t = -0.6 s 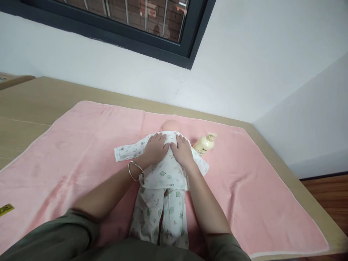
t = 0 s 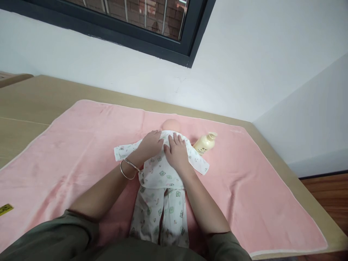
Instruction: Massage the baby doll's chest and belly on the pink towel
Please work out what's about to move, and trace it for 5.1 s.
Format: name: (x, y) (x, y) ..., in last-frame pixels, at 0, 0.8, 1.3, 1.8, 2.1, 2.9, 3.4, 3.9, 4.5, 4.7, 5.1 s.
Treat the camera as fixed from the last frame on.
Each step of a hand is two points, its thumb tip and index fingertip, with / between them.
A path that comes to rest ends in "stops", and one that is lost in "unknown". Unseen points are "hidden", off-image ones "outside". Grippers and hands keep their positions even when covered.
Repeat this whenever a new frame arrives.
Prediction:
left hand: (161, 139)/(163, 140) (165, 132)/(166, 126) (190, 124)/(200, 128) (184, 131)/(200, 135) (160, 121)/(174, 121) (164, 135)/(166, 125) (156, 130)/(155, 123) (159, 136)/(161, 130) (163, 138)/(163, 130) (164, 138)/(166, 133) (165, 141)/(167, 134)
right hand: (167, 144)/(170, 134) (174, 143)/(175, 136) (206, 138)/(209, 129) (187, 138)/(191, 133) (147, 162)/(160, 133) (162, 162)/(166, 136) (162, 150)/(158, 142) (164, 149)/(164, 138) (162, 151)/(161, 138) (164, 151)/(163, 137) (169, 142)/(170, 134)

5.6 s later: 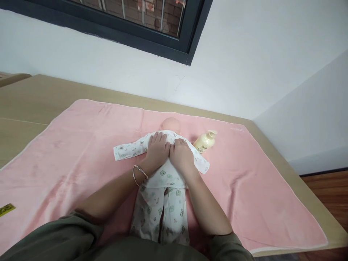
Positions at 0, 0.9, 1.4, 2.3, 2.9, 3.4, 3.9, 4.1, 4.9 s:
left hand: (167, 143)/(167, 135) (168, 143)/(168, 139) (168, 145)/(169, 141) (168, 141)/(166, 137) (164, 139)/(163, 141) (166, 141)/(165, 144) (168, 144)/(167, 146) unknown
right hand: (172, 143)/(172, 142) (172, 140)/(176, 136) (172, 140)/(173, 138) (172, 139)/(176, 134) (169, 146)/(172, 143) (172, 143)/(174, 141) (174, 139)/(175, 138) (169, 145)/(173, 140) (169, 144)/(171, 140)

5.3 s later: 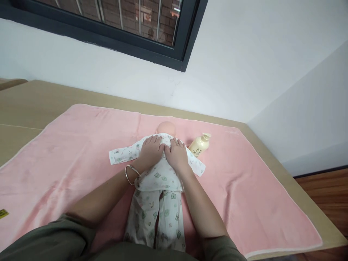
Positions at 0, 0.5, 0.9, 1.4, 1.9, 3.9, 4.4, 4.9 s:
left hand: (162, 144)/(162, 138) (158, 143)/(160, 145) (159, 135)/(164, 138) (156, 130)/(157, 127) (182, 126)/(191, 129) (147, 137)/(169, 124) unknown
right hand: (166, 144)/(170, 139) (164, 145)/(166, 135) (161, 147)/(163, 137) (161, 148)/(161, 136) (198, 139)/(201, 125) (125, 213)/(148, 160) (131, 255)/(153, 179) (161, 197)/(166, 152)

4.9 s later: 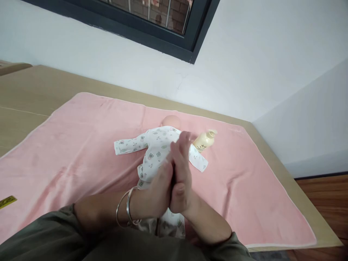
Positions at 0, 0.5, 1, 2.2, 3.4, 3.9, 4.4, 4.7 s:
left hand: (166, 162)/(184, 145) (158, 126)/(164, 125) (162, 132)/(166, 130) (167, 138)/(167, 131) (169, 144)/(170, 135) (166, 139)/(167, 134) (165, 140)/(168, 136) (166, 139)/(166, 132)
right hand: (170, 189)/(178, 145) (162, 144)/(157, 133) (168, 142)/(168, 133) (170, 141)/(171, 133) (173, 139)/(173, 132) (169, 143)/(169, 134) (169, 143)/(171, 134) (170, 139)/(174, 131)

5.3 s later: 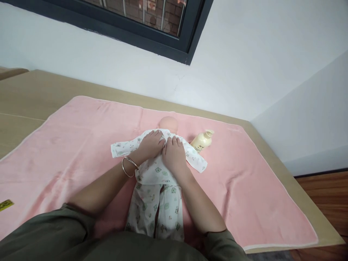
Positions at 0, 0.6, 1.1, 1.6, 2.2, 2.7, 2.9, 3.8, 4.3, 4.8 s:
left hand: (162, 142)/(164, 143) (162, 140)/(165, 139) (162, 142)/(161, 144) (164, 144)/(165, 142) (164, 140)/(164, 134) (164, 141)/(164, 134) (165, 142)/(164, 135) (163, 139)/(164, 135) (165, 142)/(167, 137) (164, 139)/(164, 133)
right hand: (166, 144)/(169, 137) (168, 143)/(170, 140) (170, 140)/(171, 136) (173, 139)/(172, 137) (169, 141)/(171, 133) (170, 140)/(174, 132) (170, 140)/(175, 131) (169, 146)/(168, 137) (171, 141)/(173, 135) (170, 140)/(173, 133)

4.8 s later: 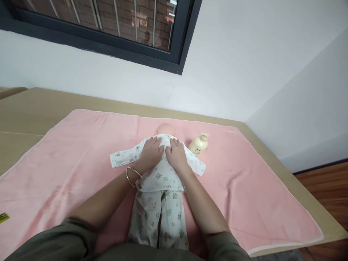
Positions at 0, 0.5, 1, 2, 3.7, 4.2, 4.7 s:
left hand: (162, 145)/(162, 139) (154, 143)/(157, 141) (155, 141)/(158, 138) (181, 128)/(192, 131) unknown
right hand: (168, 146)/(170, 138) (163, 148)/(164, 139) (163, 146)/(164, 138) (203, 139)/(203, 126) (138, 200)/(161, 147) (135, 217)/(153, 151) (142, 205)/(173, 148)

